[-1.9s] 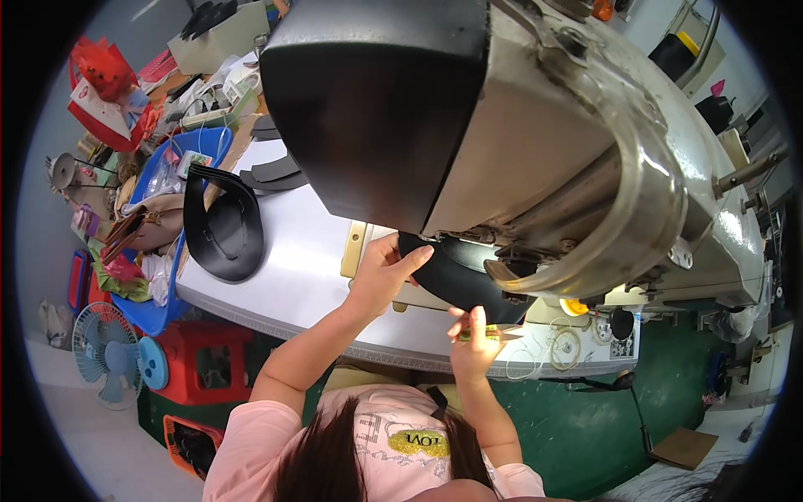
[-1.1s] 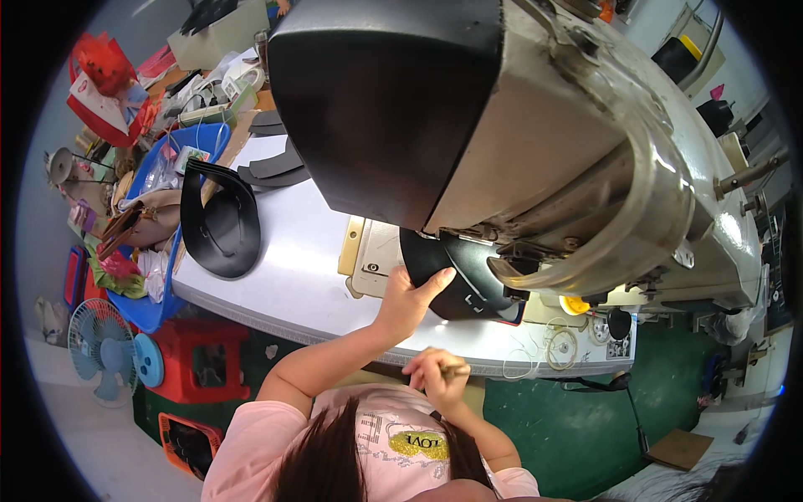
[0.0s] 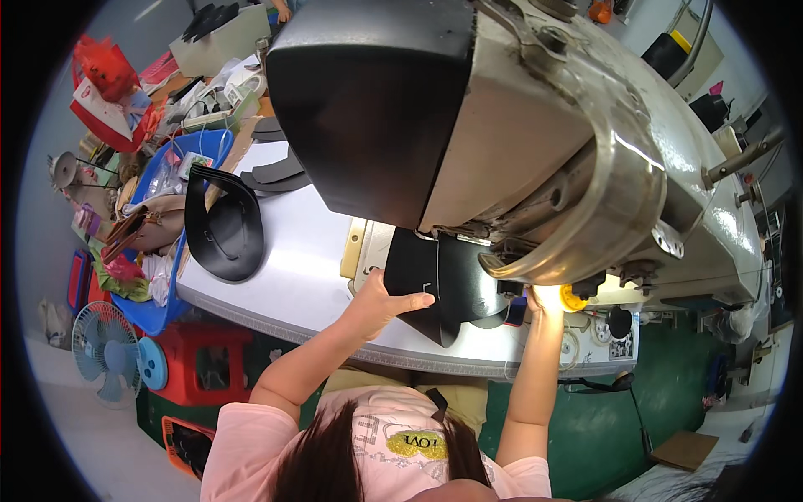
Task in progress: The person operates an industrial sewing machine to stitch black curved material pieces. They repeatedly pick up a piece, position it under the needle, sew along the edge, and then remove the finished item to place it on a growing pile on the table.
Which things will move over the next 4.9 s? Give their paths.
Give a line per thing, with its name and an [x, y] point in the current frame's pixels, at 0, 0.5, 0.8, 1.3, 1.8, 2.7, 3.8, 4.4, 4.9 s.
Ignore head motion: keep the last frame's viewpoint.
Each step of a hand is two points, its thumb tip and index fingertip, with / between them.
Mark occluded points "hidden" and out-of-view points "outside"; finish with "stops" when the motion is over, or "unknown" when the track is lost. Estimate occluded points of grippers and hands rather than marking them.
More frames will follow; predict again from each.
black leather shoe upper: [442, 282] [438, 277] [436, 278] [434, 271] [432, 267] [433, 257] [414, 314] [365, 291] [348, 279]
small thread snips: hidden hidden hidden hidden hidden hidden hidden [445, 316] [423, 299]
left hand: [430, 300]/[421, 276] [421, 287]/[426, 263] [428, 290]/[422, 261] [426, 276]/[423, 248] [427, 243]/[420, 208] [415, 231]/[416, 224] [336, 304]/[331, 308] [320, 262]/[314, 261] [320, 229]/[313, 232]
right hand: [545, 265]/[544, 251] [562, 258]/[541, 239] [551, 258]/[546, 242] [557, 244]/[551, 230] [557, 230]/[550, 218] [503, 241]/[518, 237] [471, 312]/[480, 312] [416, 322]/[418, 318] [378, 320]/[385, 317]

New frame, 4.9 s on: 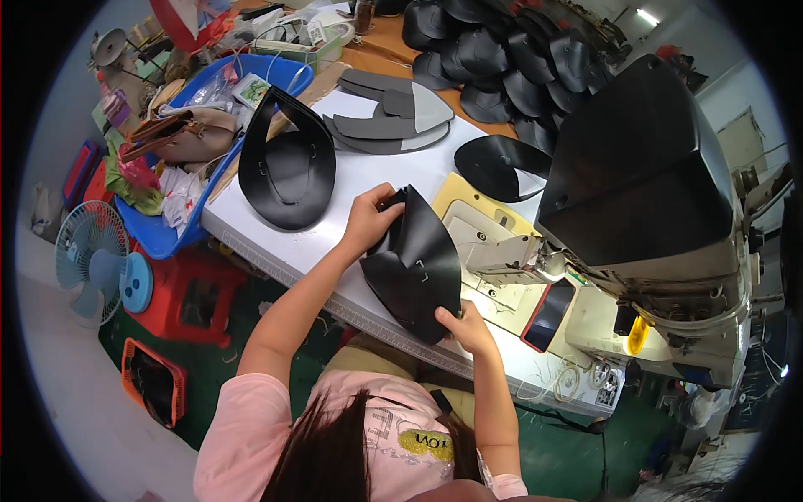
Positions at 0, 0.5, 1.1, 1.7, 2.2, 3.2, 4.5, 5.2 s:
black leather shoe upper: [414, 266] [410, 248] [408, 259] [414, 253] [413, 260] [433, 197] [492, 176] [492, 176]
black leather shoe upper: [287, 166] [287, 166] [287, 166] [287, 166] [287, 166] [287, 166] [287, 166] [307, 204]
small thread snips: [475, 307] [461, 284] [472, 291] hidden hidden [461, 288] [464, 310] [471, 316]
left hand: [401, 206]/[391, 206] [385, 180]/[386, 187] [380, 221]/[392, 214] [362, 199]/[367, 183] [374, 218]/[375, 201] [394, 177]/[395, 151] [271, 171]/[238, 157] [262, 187]/[259, 171]
right hand: [431, 315]/[436, 313] [435, 274]/[441, 270] [435, 305]/[441, 275] [446, 262]/[452, 256] [451, 254]/[458, 266] [445, 280]/[458, 270] [458, 309]/[460, 299] [458, 310]/[460, 302]

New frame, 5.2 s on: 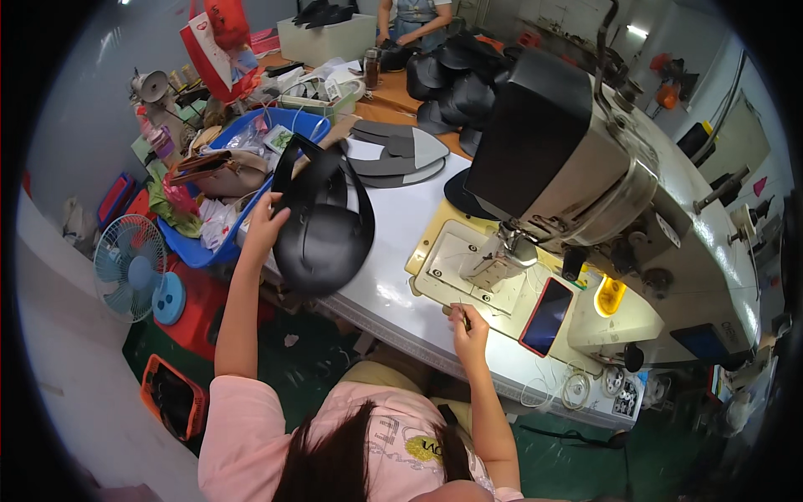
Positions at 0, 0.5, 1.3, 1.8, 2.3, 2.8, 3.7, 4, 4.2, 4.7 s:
black leather shoe upper: [321, 226] [405, 340] [439, 351] [461, 342] [463, 321] [477, 332] [477, 298] [480, 303] stops
small thread snips: [465, 319] [474, 343] [529, 328] [551, 316] [545, 319] [553, 335] hidden hidden hidden hidden
left hand: [285, 210]/[283, 198] [398, 297]/[398, 295] [425, 300]/[443, 297] [445, 302]/[456, 301] [450, 281]/[460, 279] [444, 298]/[465, 306] [478, 239]/[491, 244] [476, 239]/[486, 244] [475, 242]/[484, 245] [487, 259]/[484, 247]
right hand: [453, 314]/[455, 306] [466, 333]/[472, 320] [515, 338]/[492, 322] [544, 314]/[529, 307] [524, 319]/[525, 311] [558, 339]/[541, 328] [573, 255]/[566, 244] [558, 290]/[548, 277] [536, 288]/[537, 285] [559, 271]/[559, 265]

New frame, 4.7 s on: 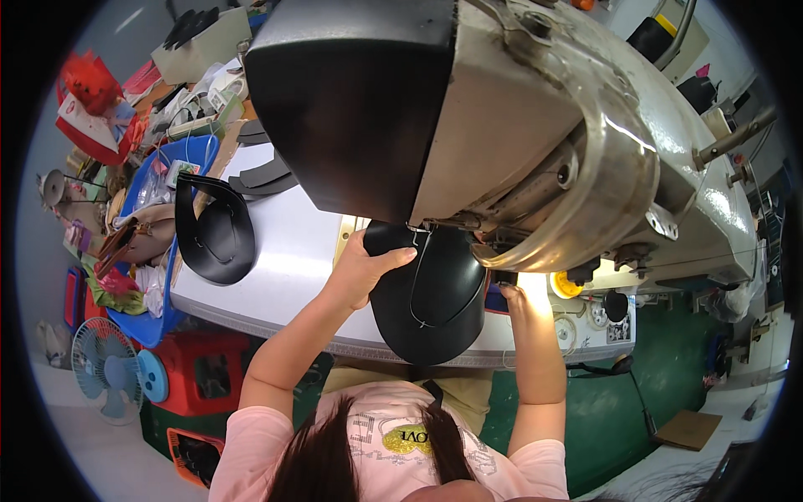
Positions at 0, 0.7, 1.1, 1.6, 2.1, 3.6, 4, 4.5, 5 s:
black leather shoe upper: [427, 291] [425, 285] [432, 287] [432, 285] [438, 283] [445, 268] [444, 265] stops
left hand: [410, 248]/[404, 232] [407, 239]/[401, 219] [414, 244]/[409, 224] [417, 240]/[408, 217] [425, 273]/[418, 259] [424, 258]/[415, 268] [424, 259]/[416, 267] [425, 260]/[420, 263] [409, 239]/[407, 240]
right hand: [505, 227]/[504, 219] [505, 212]/[504, 203] [500, 208]/[500, 200] [506, 212]/[505, 202] [516, 246]/[522, 234] [527, 259]/[521, 252] [526, 266]/[520, 250] [530, 262]/[522, 253] [492, 288]/[489, 292]

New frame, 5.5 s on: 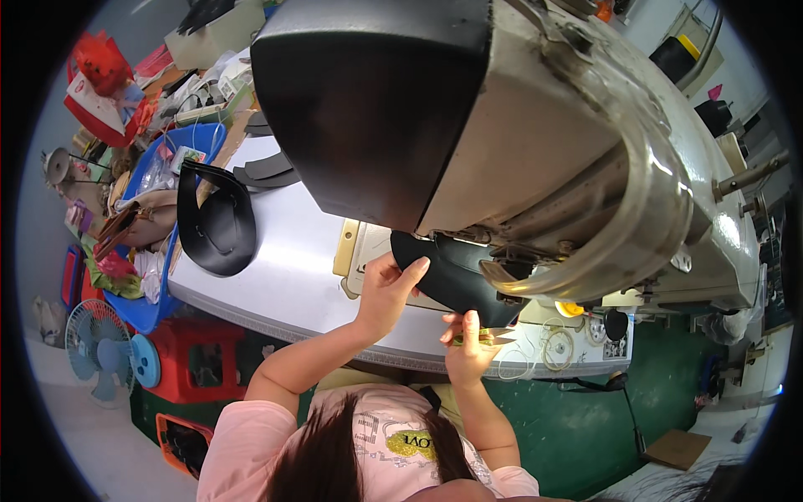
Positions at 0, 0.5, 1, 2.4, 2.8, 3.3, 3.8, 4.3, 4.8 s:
black leather shoe upper: [457, 279] [455, 280] [450, 287] [437, 271] [435, 272] [428, 267] [446, 297] [439, 335] [333, 305]
small thread snips: [484, 338] [451, 381] hidden hidden hidden hidden hidden [531, 304] [414, 329]
left hand: [423, 261]/[424, 267] [445, 274]/[431, 294] [442, 283]/[440, 282] [421, 235]/[426, 212] [412, 223]/[411, 204] [417, 225]/[417, 217] [414, 264]/[402, 269] [386, 351]/[392, 341] [296, 233]/[298, 226]
right hand: [470, 313]/[471, 308] [424, 365]/[421, 371] [538, 285]/[542, 281] [552, 242]/[549, 228] [519, 248]/[521, 232] [514, 239]/[523, 229] [517, 232]/[519, 221] [495, 313]/[498, 305] [388, 334]/[396, 333]

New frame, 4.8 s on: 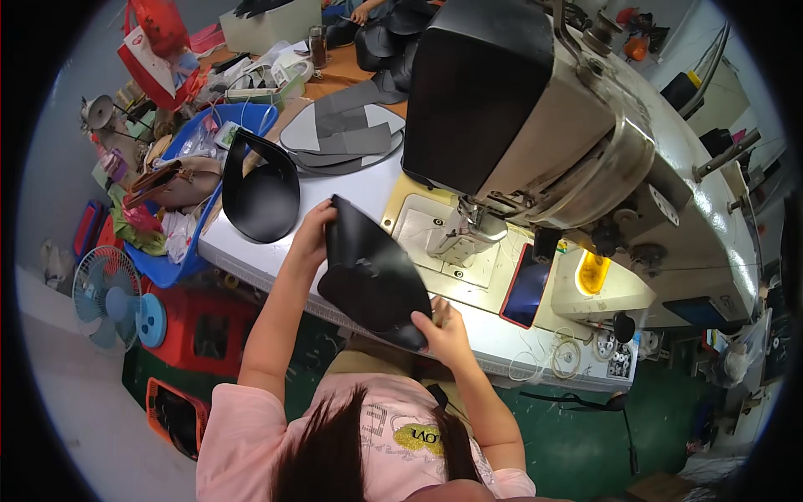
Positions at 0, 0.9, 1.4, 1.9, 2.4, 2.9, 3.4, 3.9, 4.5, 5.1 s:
black leather shoe upper: [374, 274] [392, 283] [383, 294] [395, 294] [376, 183] [448, 153] [421, 170] stops
black leather shoe upper: [261, 190] [261, 190] [261, 190] [261, 190] [261, 190] [261, 190] [261, 190] [268, 193] [370, 311] [424, 339]
small thread snips: [439, 314] [445, 287] [434, 301] [442, 299] [450, 297] [459, 308] [457, 307] [451, 305] [442, 312] [515, 323]
left hand: [343, 209]/[346, 204] [348, 233]/[340, 217] [356, 265]/[352, 251] [357, 278]/[357, 261] [359, 190]/[363, 173] [431, 144]/[432, 136] [283, 175]/[261, 157] [234, 206]/[230, 212] [332, 290]/[336, 288] [387, 294]/[418, 287]
right hand: [415, 315]/[422, 315] [421, 287]/[424, 284] [410, 312]/[411, 304] [440, 281]/[445, 286] [437, 297]/[440, 285] [449, 305]/[444, 300] [447, 305]/[442, 300] [442, 301]/[437, 296] [421, 298]/[439, 277] [501, 332]/[480, 317]

